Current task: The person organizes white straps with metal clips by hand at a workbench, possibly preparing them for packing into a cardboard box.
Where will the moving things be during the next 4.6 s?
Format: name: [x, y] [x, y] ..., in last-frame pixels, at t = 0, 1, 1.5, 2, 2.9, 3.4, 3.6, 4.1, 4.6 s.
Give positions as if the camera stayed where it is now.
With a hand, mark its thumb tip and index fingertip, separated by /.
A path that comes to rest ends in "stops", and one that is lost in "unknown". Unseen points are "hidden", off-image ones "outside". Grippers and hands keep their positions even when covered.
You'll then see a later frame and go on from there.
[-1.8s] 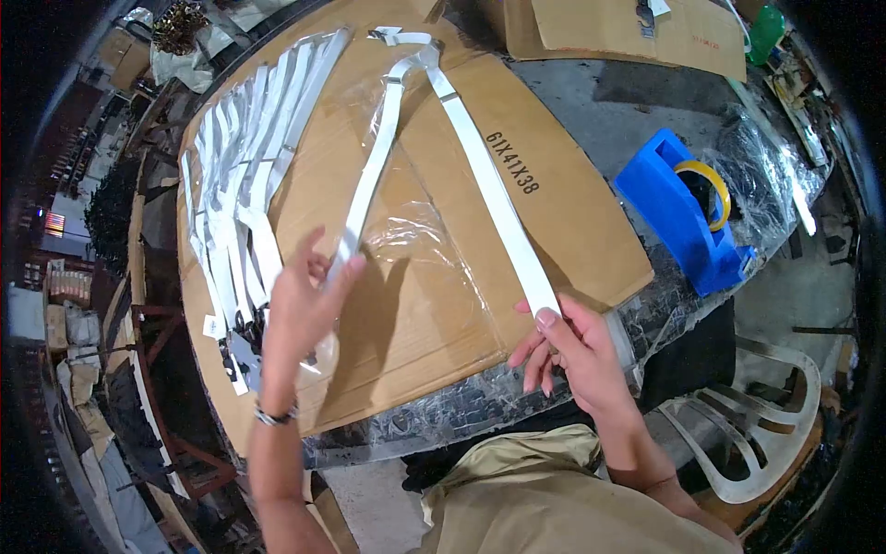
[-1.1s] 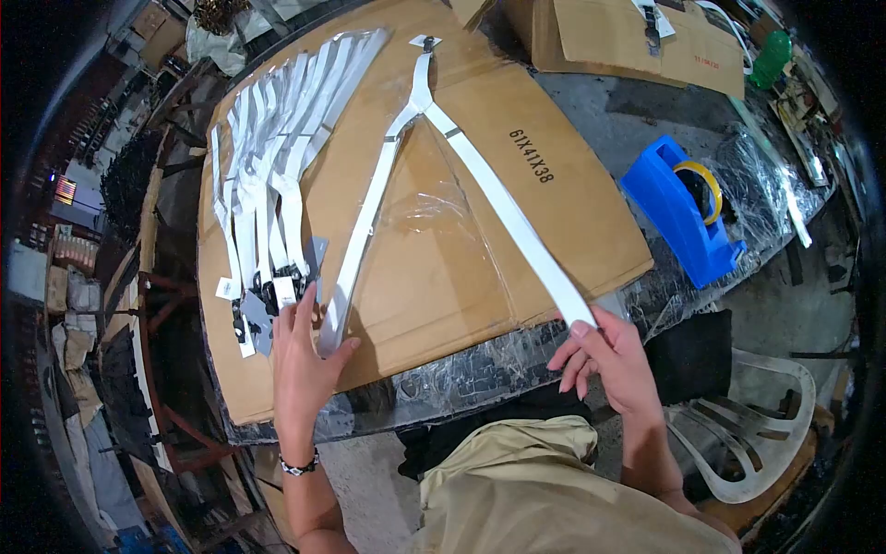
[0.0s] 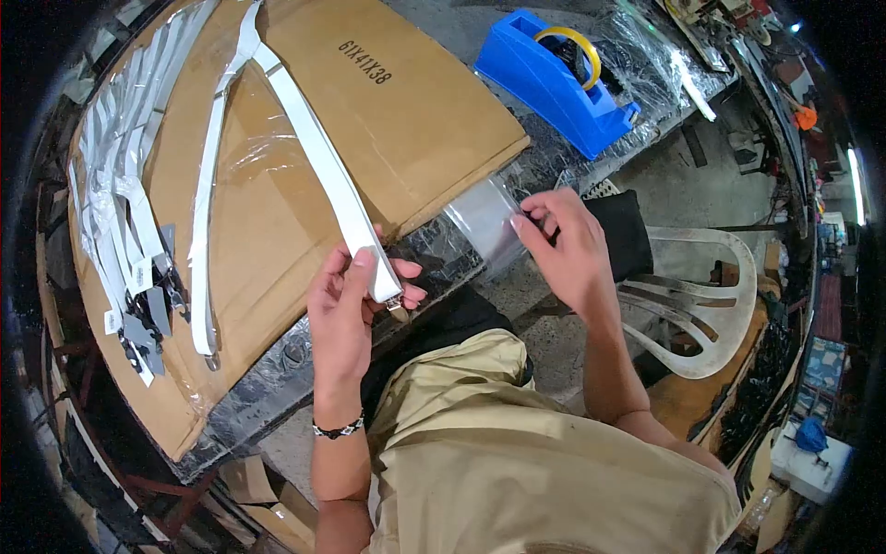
white Y-shaped suspenders with metal clips: [295, 105] [278, 139] [272, 145] [272, 144] [280, 149] [280, 150] [275, 147] [279, 146] [286, 143]
long clear plastic sleeve: [487, 222] [500, 235] [499, 234] [529, 240] [650, 180] [731, 314] [741, 379] [433, 319] [409, 302]
left hand: [362, 251]/[379, 232] [381, 276]/[361, 227] [374, 276]/[348, 219] [382, 278]/[400, 261] [384, 276]/[403, 262] [379, 277]/[399, 261] [369, 276]/[394, 259] [394, 271]/[407, 263] [393, 274]/[408, 273]
right hand: [521, 222]/[534, 214] [524, 222]/[520, 198] [523, 194]/[518, 180] [546, 191]/[543, 187] [816, 197]/[816, 126] unknown

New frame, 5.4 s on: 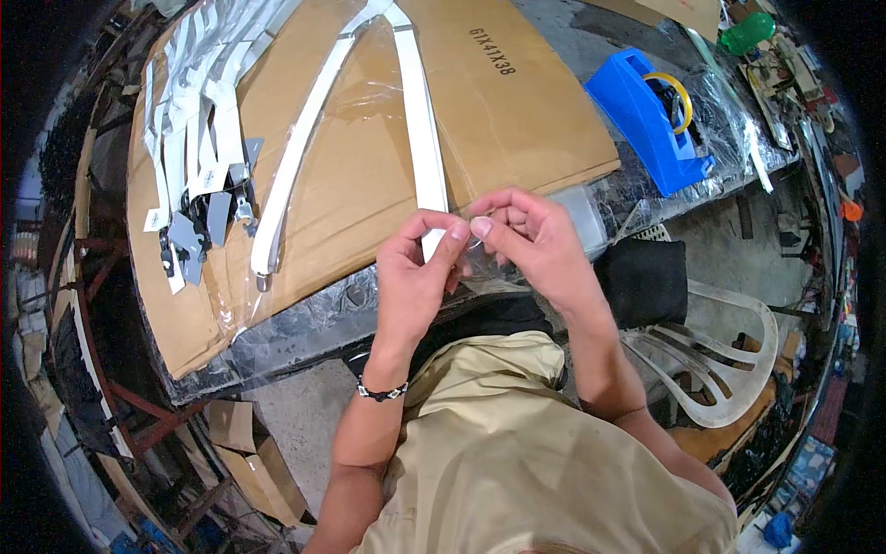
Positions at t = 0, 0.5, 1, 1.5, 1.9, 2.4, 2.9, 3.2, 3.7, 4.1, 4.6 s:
white Y-shaped suspenders with metal clips: [413, 80] [409, 81] [424, 88] [426, 88] [419, 91] [426, 103] [495, 115] [514, 121] [516, 101] [507, 95] [512, 116]
long clear plastic sleeve: [479, 259] [487, 263] [485, 274] [475, 277] [472, 277] hidden hidden hidden hidden hidden hidden
left hand: [463, 225]/[465, 231] [410, 221]/[416, 194] [423, 216]/[415, 142] [456, 214]/[444, 156] [459, 217]/[441, 157] [460, 221]/[446, 165] [467, 233]/[454, 187] [476, 233]/[470, 191] [482, 229]/[471, 197] [479, 230]/[481, 207] [486, 232]/[494, 221]
right hand: [479, 226]/[480, 229] [499, 247]/[501, 255] [498, 269]/[502, 268] [492, 275]/[496, 269] [488, 277]/[491, 268] [521, 264]/[519, 257] [507, 299]/[498, 300] [495, 307]/[499, 313] [486, 281]/[488, 283] [498, 283]/[499, 286] [598, 348]/[594, 351]

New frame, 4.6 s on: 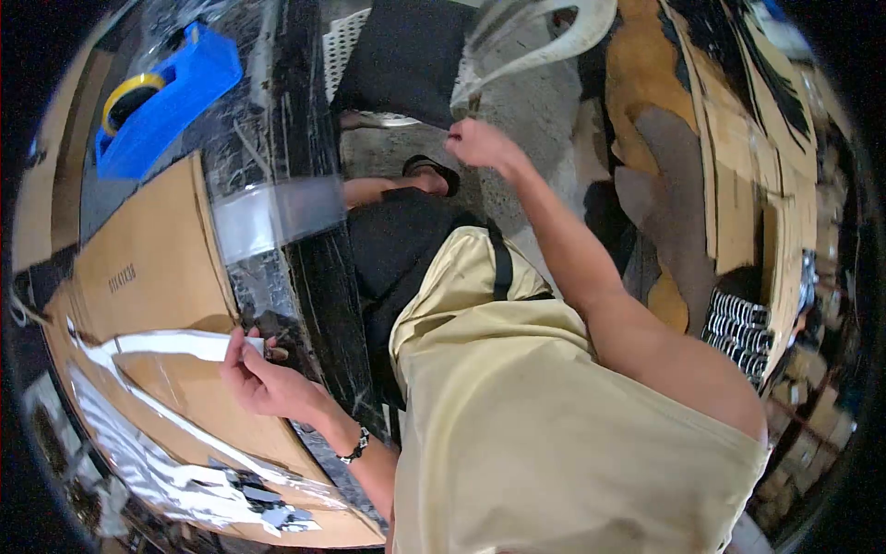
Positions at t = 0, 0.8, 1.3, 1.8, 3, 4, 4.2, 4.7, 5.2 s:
white Y-shaped suspenders with metal clips: [145, 341] [209, 327] hidden hidden [134, 338] [155, 432] [155, 426] [153, 432] [156, 424]
left hand: [241, 345]/[235, 330] [247, 335]/[240, 340] [230, 290]/[223, 298] [232, 302]/[227, 309] [252, 337]/[232, 325] [282, 416]/[260, 389] [263, 403]/[263, 387] [253, 413]/[253, 398] [242, 440]/[214, 420]
right hand: [445, 144]/[451, 144] [340, 227]/[343, 229] [335, 212]/[338, 214] [328, 229]/[330, 229] [369, 275]/[356, 261] [260, 388]/[257, 382] [236, 378]/[223, 368] [248, 388]/[230, 374] [269, 372]/[263, 363]

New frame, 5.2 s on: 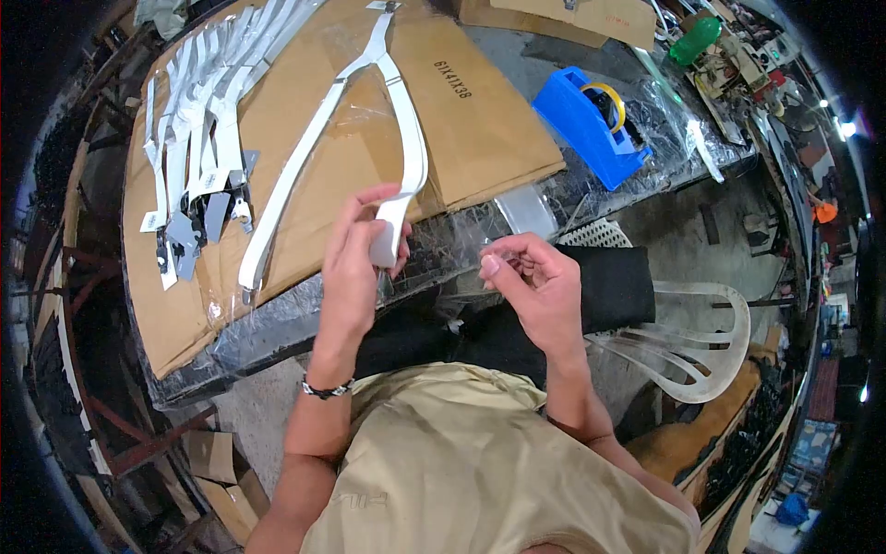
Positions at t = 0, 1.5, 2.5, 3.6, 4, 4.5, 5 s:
white Y-shaped suspenders with metal clips: [406, 115] [421, 127] [422, 131] [419, 129] stops
long clear plastic sleeve: [467, 270] [445, 287] [457, 292] [459, 283] [455, 278] [449, 277] [441, 287]
left hand: [388, 219]/[398, 186] [450, 229]/[439, 163] [451, 218]/[458, 194] [440, 227]/[437, 192] [434, 225]/[432, 192] [443, 230]/[425, 185] [435, 211]/[411, 171]
right hand: [487, 262]/[487, 254] [455, 287]/[463, 284] [459, 260]/[460, 264] [458, 255]/[456, 263] [458, 239]/[458, 250] [448, 255]/[450, 266] [452, 308]/[452, 312]

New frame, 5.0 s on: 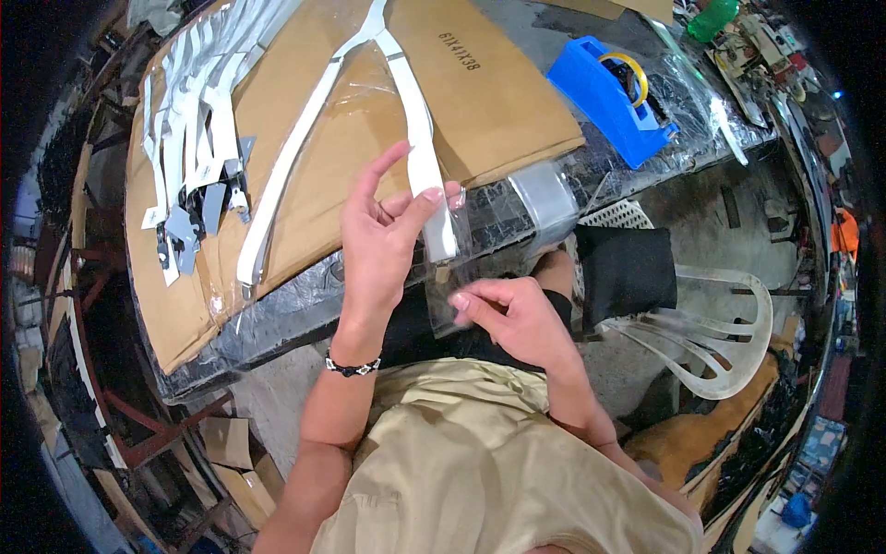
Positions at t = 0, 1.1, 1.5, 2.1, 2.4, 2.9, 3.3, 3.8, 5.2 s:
long clear plastic sleeve: [448, 277] [447, 261] [458, 250] [450, 251] [452, 249] [452, 252] [446, 245] [456, 254] [486, 264]
left hand: [439, 193]/[412, 149] [445, 195]/[431, 151] [434, 178]/[414, 138] [453, 249]/[465, 245] [452, 253]/[467, 251] [445, 261]/[459, 260] [445, 259]/[458, 258] [452, 234]/[455, 241] [387, 49]/[361, 64]
right hand: [462, 299]/[462, 302] [462, 254]/[462, 262] [452, 267]/[450, 265] [467, 269]/[462, 272] [497, 190]/[486, 184] [465, 192]/[457, 196] [494, 177]/[480, 191] [462, 281]/[454, 280] [489, 271]/[485, 269]

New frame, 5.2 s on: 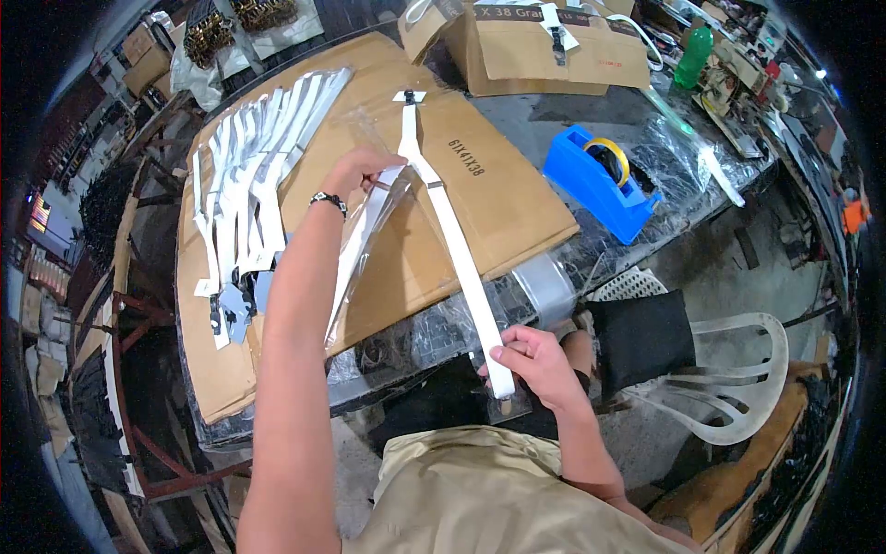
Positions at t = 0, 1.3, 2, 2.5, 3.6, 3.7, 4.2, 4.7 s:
white Y-shaped suspenders with metal clips: [442, 208] [360, 147] [342, 138] [394, 187] [426, 216] [424, 219] [433, 233] [427, 243]
long clear plastic sleeve: [491, 346] [428, 320] [407, 311] [418, 290] [443, 306] [443, 307] stops
left hand: [406, 159]/[385, 173] [241, 59]/[287, 44] [296, 61]/[324, 54] [377, 145]/[385, 137] [368, 211]/[398, 217] [377, 205]/[405, 211] [402, 224]/[409, 222] [395, 236]/[407, 232]
right hand: [494, 352]/[491, 351] [427, 295]/[432, 290] [385, 225]/[395, 221] [401, 175]/[412, 183] [435, 222]/[438, 221] [436, 227]/[438, 226] [436, 235]/[436, 229] [439, 239]/[441, 238]

